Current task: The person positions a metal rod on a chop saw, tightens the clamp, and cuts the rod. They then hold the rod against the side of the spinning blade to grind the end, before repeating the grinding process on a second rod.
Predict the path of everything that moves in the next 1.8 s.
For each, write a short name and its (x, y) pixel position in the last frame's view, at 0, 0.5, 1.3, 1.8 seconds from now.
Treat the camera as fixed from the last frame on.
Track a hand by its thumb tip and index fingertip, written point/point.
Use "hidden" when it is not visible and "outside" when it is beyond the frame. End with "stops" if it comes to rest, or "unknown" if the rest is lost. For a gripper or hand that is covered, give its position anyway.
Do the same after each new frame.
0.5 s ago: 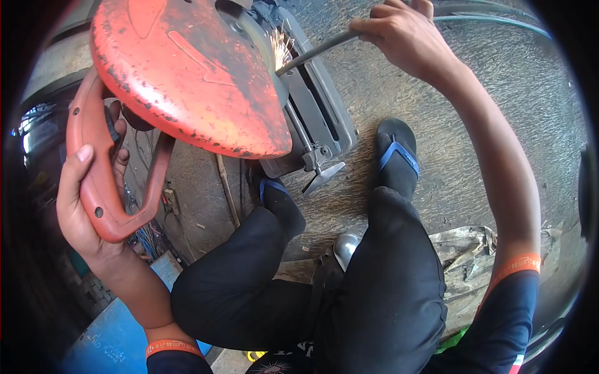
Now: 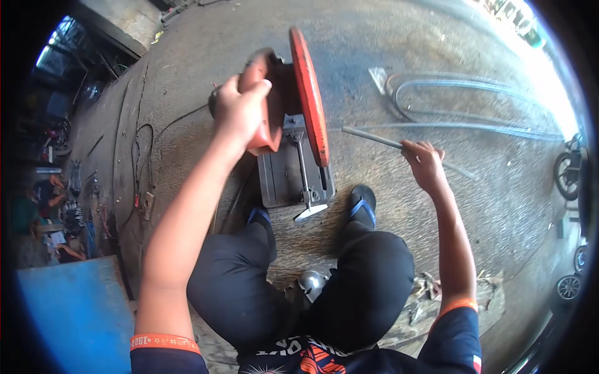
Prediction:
gray metal rod: (409, 148) (304, 162) (196, 148) (198, 127)
red chop saw head with handle: (285, 98) (283, 81) stops
left hand: (264, 81)/(259, 81) (278, 195)/(285, 166) (181, 148)/(196, 145) (126, 127)/(138, 118)
right hand: (405, 153)/(403, 144) (321, 175)/(316, 146) (218, 143)/(222, 114) (207, 152)/(208, 134)

